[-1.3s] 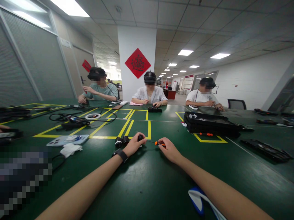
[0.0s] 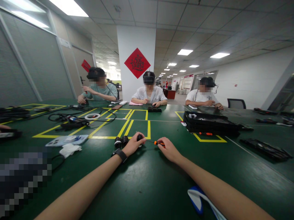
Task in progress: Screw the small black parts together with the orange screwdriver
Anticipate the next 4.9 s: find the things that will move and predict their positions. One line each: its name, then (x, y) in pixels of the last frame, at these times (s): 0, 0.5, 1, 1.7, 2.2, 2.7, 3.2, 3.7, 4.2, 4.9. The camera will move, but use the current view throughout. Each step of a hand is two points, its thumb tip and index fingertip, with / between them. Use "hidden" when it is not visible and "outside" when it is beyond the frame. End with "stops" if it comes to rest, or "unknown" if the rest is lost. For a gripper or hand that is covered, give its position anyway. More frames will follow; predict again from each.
right hand: (160, 145)/(158, 143) (160, 144)/(158, 144) (160, 145)/(158, 144) (62, 179)/(40, 165) (42, 183)/(22, 173) (137, 142)/(133, 139) (160, 144)/(159, 144) (159, 146)/(158, 144) (158, 146)/(156, 144) (159, 144)/(157, 144)

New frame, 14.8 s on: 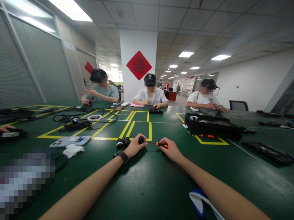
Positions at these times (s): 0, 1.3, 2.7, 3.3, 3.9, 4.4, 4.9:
small black part with silver ring: (141, 141) (140, 141) (162, 136) (230, 146) stops
left hand: (147, 143)/(146, 140) (147, 144)/(146, 139) (150, 148)/(152, 137) (151, 148)/(153, 141) (151, 146)/(153, 144) (153, 146)/(154, 146) (151, 141)/(151, 148)
right hand: (162, 147)/(160, 144) (162, 146)/(160, 146) (165, 133)/(164, 133) (235, 146)/(233, 146) (232, 147)/(232, 143) (223, 141)/(224, 137) (152, 145)/(151, 145)

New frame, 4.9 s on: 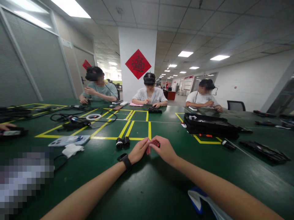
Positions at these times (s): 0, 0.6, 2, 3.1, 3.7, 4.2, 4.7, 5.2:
small black part: (126, 142) (126, 142) (126, 142) (126, 142) (126, 142) (126, 142) (130, 142) (142, 140)
left hand: (151, 141)/(151, 148) (155, 152)/(156, 140) (156, 154)/(156, 143) (155, 154)/(156, 144) unknown
right hand: (152, 145)/(151, 145) (201, 142)/(199, 141) (228, 147)/(230, 145) (234, 148)/(235, 144) (235, 147)/(240, 143) (147, 141)/(146, 139) (129, 137)/(132, 138) (141, 139)/(144, 140)

